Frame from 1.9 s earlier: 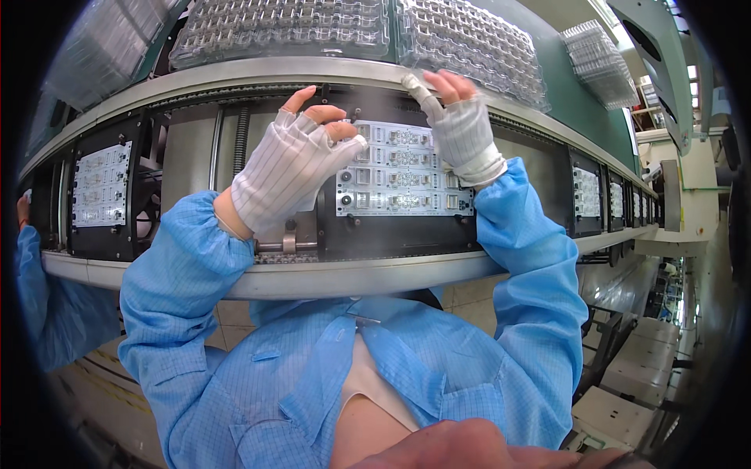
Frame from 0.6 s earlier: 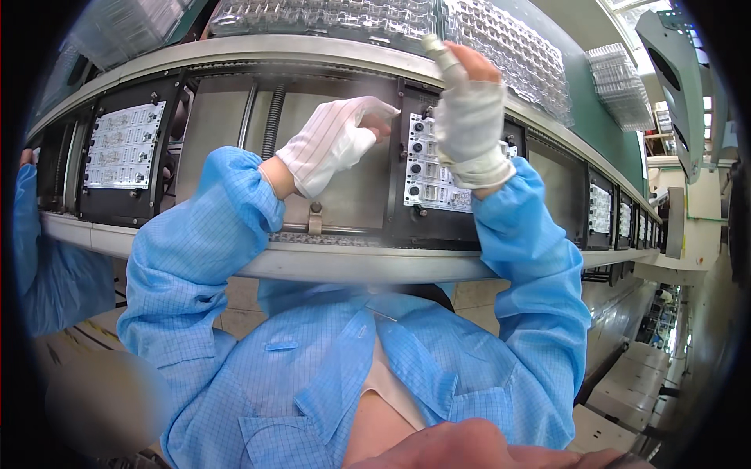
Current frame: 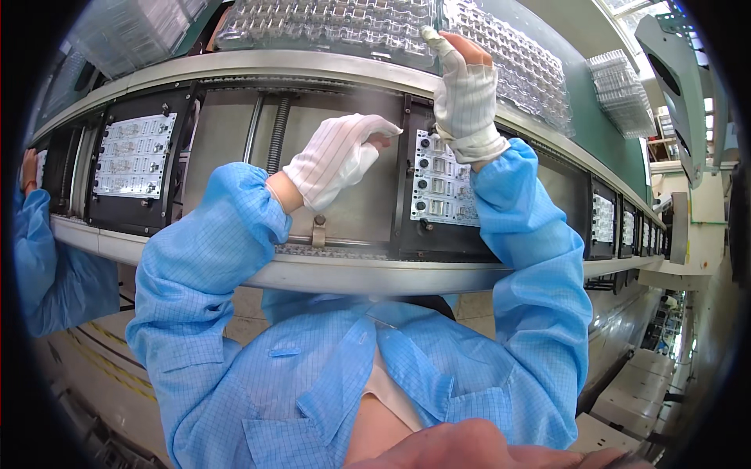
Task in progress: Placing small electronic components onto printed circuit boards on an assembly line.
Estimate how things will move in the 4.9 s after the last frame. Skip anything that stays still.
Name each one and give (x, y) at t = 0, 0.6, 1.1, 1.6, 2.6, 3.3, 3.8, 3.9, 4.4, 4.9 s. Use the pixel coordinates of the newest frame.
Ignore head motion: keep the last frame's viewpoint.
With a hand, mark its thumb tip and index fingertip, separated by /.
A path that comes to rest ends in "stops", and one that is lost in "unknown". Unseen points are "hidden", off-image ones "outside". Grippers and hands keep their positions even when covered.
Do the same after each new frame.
left hand: (374, 146)/(392, 133) (422, 183)/(416, 170) (412, 182)/(426, 176) (223, 191)/(235, 150) (257, 222)/(272, 174) (447, 159)/(461, 150) (410, 156)/(440, 132) (410, 159)/(448, 142) (387, 160)/(420, 141) (371, 168)/(405, 148)
right hand: (431, 82)/(406, 44) (547, 167)/(560, 132) (535, 204)/(560, 176) (537, 215)/(552, 179) (555, 231)/(564, 207) (584, 228)/(590, 206) (573, 175)/(583, 147) (550, 154)/(556, 122) (489, 139)/(490, 111) (478, 139)/(477, 112)

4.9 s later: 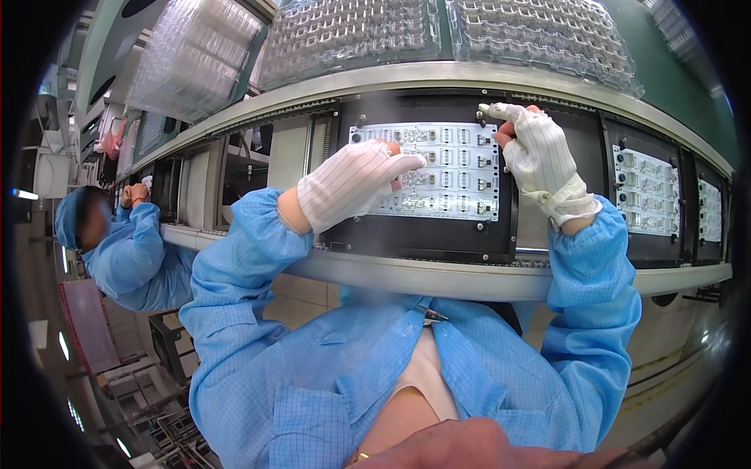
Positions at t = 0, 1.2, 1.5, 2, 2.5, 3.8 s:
left hand: (396, 185)/(421, 163) (396, 163)/(410, 148) (371, 40)/(386, 24) (387, 44)/(408, 25) (442, 131)/(465, 111) (417, 143)/(435, 130)
right hand: (504, 135)/(491, 107) (498, 142)/(485, 120) (512, 146)/(502, 123) (536, 41)/(521, 18) (528, 28)/(509, 7) (502, 47)/(484, 21)

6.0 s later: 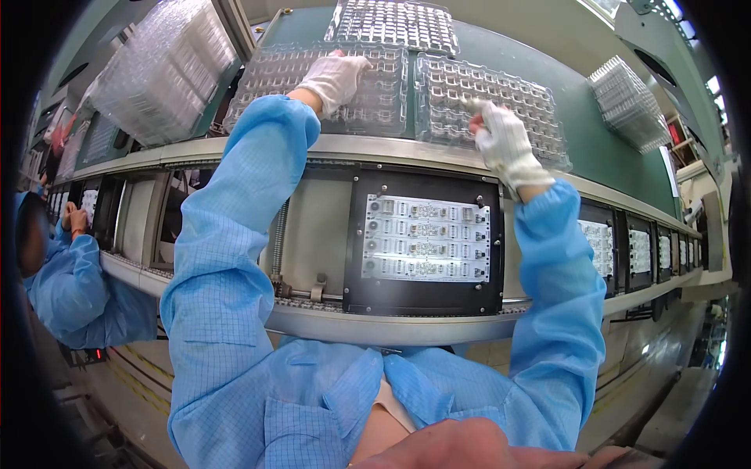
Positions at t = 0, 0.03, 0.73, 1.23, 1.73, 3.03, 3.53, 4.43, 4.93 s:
small metal connector: hidden hidden (447, 110) (451, 159) (459, 209) hidden hidden hidden hidden
small metal connector: hidden hidden hidden hidden hidden hidden hidden (531, 130) (489, 179)
left hand: (354, 73)/(366, 63) (354, 74)/(365, 65) (378, 225)/(399, 211) (370, 216)/(392, 200) (372, 218)/(397, 209) (405, 206)/(423, 194) (335, 72)/(346, 66) (364, 226)/(386, 207) (359, 228)/(381, 212)
right hand: (482, 128)/(469, 106) (476, 118)/(464, 97) (451, 102)/(443, 89) (465, 168)/(453, 140) (475, 219)/(459, 175) (505, 227)/(490, 194) (501, 208)/(495, 177) (536, 126)/(532, 102) (491, 180)/(478, 150)

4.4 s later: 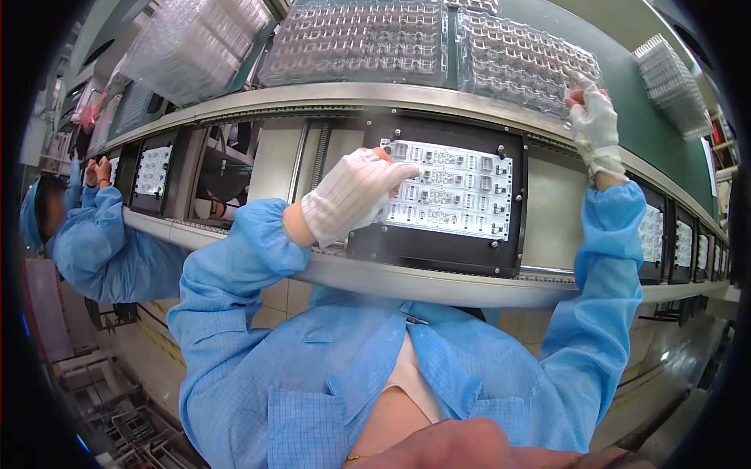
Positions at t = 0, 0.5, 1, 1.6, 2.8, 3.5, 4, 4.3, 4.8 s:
black carrier with white circuit board: (446, 189) (446, 189) (446, 189) (446, 189) (446, 189) (446, 189) (446, 189) (437, 187) (415, 189)
small metal connector: (569, 102) (511, 144) (486, 193) (507, 196) (497, 196) stops
small metal connector: hidden hidden hidden hidden hidden (561, 79) (530, 136) (519, 136) (492, 138)
left hand: (391, 190)/(414, 172) (386, 192)/(409, 177) (390, 197)/(414, 188) (418, 201)/(434, 187) (381, 24)/(395, 22) (400, 216)/(426, 200) (393, 213)/(425, 198) (374, 211)/(405, 192) (354, 214)/(382, 198)
right hand: (578, 102)/(574, 76) (526, 153)/(513, 119) (503, 199)/(486, 158) (520, 211)/(497, 177) (567, 134)/(561, 104) (570, 82)/(561, 56) (533, 147)/(537, 117) (513, 145)/(527, 127) (492, 147)/(503, 128)

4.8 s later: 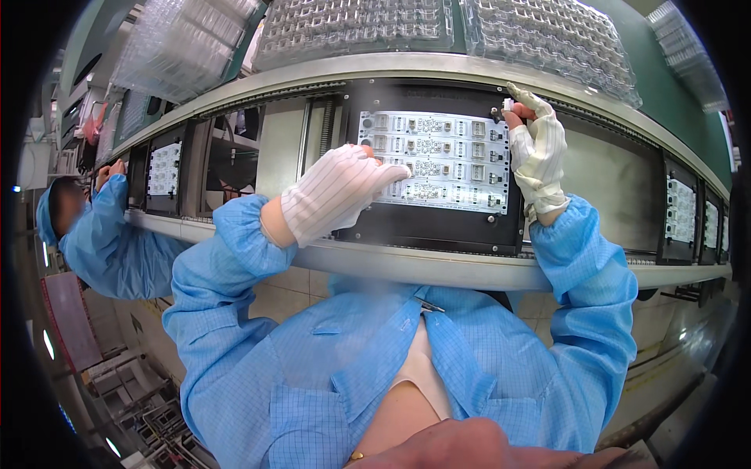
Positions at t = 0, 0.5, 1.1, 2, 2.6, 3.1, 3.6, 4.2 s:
small metal connector: (507, 104) (508, 181) (555, 210) (534, 207) hidden hidden hidden hidden
left hand: (374, 191)/(401, 172) (396, 186)/(414, 164) (439, 161)/(455, 144) (418, 189)/(441, 176) (418, 7)/(427, 1) outside (460, 4)/(451, 1) outside
right hand: (507, 113)/(517, 94) (524, 192)/(514, 137) (571, 223)/(547, 179) (563, 225)/(540, 194) (550, 149)/(528, 124) (508, 126)/(488, 101) (508, 131)/(487, 104) (522, 48)/(506, 28)

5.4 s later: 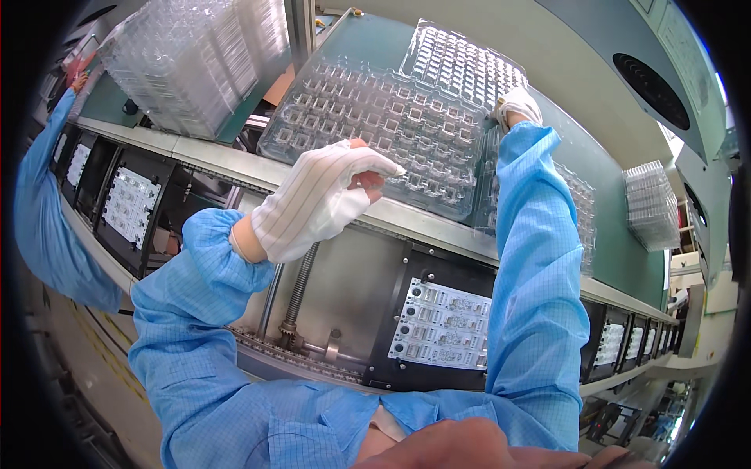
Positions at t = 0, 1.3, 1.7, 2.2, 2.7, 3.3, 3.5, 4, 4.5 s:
left hand: (370, 189)/(389, 172) (376, 270)/(392, 252) (360, 273)/(379, 260) (358, 271)/(375, 259) (355, 272)/(363, 261) (380, 279)/(379, 270) (415, 261)/(415, 249) (409, 271)/(414, 263) (360, 229)/(377, 218)
right hand: (499, 103)/(506, 98) (434, 291)/(438, 266) (425, 286)/(431, 266) (422, 277)/(432, 255) (411, 277)/(425, 256) (440, 283)/(439, 260) (459, 260)/(464, 241) (471, 273)/(466, 254) (460, 287)/(450, 267)

